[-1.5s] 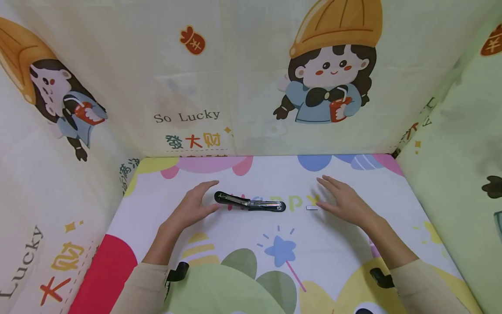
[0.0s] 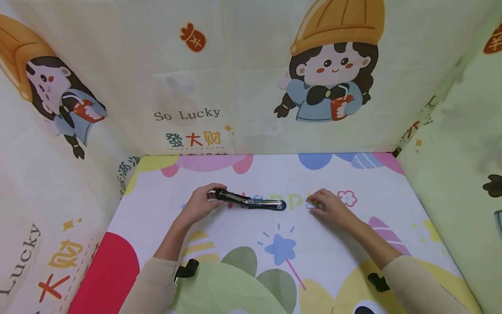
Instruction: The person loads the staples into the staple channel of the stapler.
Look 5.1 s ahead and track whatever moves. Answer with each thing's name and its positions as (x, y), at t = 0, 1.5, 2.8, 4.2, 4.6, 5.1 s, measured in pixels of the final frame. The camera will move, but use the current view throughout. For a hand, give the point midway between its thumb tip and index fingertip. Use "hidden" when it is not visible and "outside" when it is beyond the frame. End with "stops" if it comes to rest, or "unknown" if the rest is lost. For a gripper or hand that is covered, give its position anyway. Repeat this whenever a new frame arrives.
strip of silver staples: (311, 206) (291, 201) (259, 199) (258, 200) (258, 201) hidden
right hand: (310, 207) (292, 203) (261, 202) stops

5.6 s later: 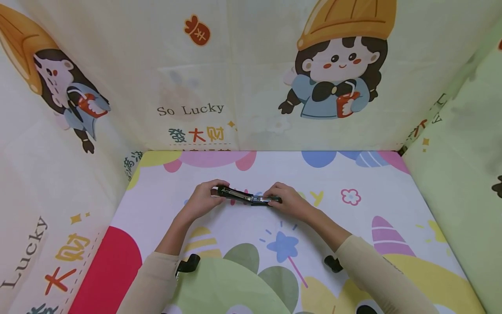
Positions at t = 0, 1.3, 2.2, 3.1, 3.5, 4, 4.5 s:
black stapler: (253, 200) (254, 200) (258, 200) (261, 199) (264, 199) stops
left hand: (226, 194) (226, 194) (234, 191) (249, 189) (254, 189) (257, 189) (262, 189)
right hand: (266, 202) (285, 203) stops

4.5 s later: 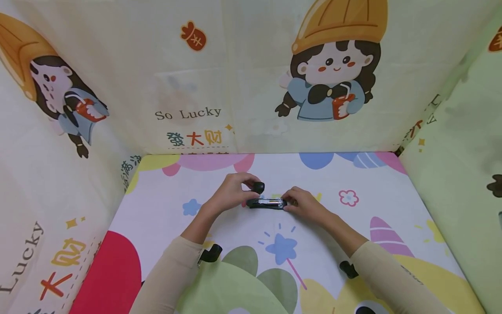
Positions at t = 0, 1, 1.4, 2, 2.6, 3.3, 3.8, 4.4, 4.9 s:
black stapler: (264, 201) (266, 200) (267, 199) (265, 199) (265, 199) (266, 198) (271, 198) (275, 199) (275, 200)
left hand: (260, 191) (269, 194) (268, 193) (266, 192) (265, 191) (266, 191) (276, 196) (279, 200) (276, 200)
right hand: (283, 205) (283, 205) (282, 205) (267, 206) (271, 205) (280, 203) (283, 204) stops

